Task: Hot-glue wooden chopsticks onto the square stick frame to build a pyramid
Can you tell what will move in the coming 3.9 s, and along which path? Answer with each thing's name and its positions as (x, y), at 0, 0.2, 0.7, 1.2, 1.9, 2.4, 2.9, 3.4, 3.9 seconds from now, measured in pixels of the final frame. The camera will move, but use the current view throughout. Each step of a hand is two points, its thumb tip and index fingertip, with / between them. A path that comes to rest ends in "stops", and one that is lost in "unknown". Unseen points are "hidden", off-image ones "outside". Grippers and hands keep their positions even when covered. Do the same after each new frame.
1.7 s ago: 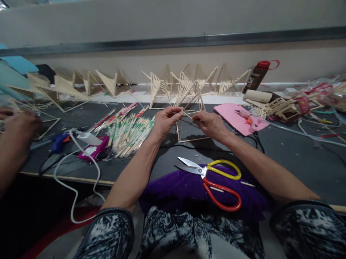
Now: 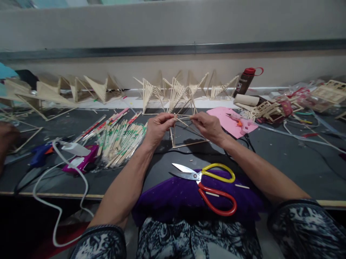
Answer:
right hand: (193, 121)/(189, 121) (211, 106)/(207, 108) (215, 104)/(212, 108) (208, 115)/(209, 122) (203, 122)/(206, 128) (208, 116)/(210, 122) (209, 125)/(206, 126) (206, 128)/(201, 127) (201, 119)/(197, 116)

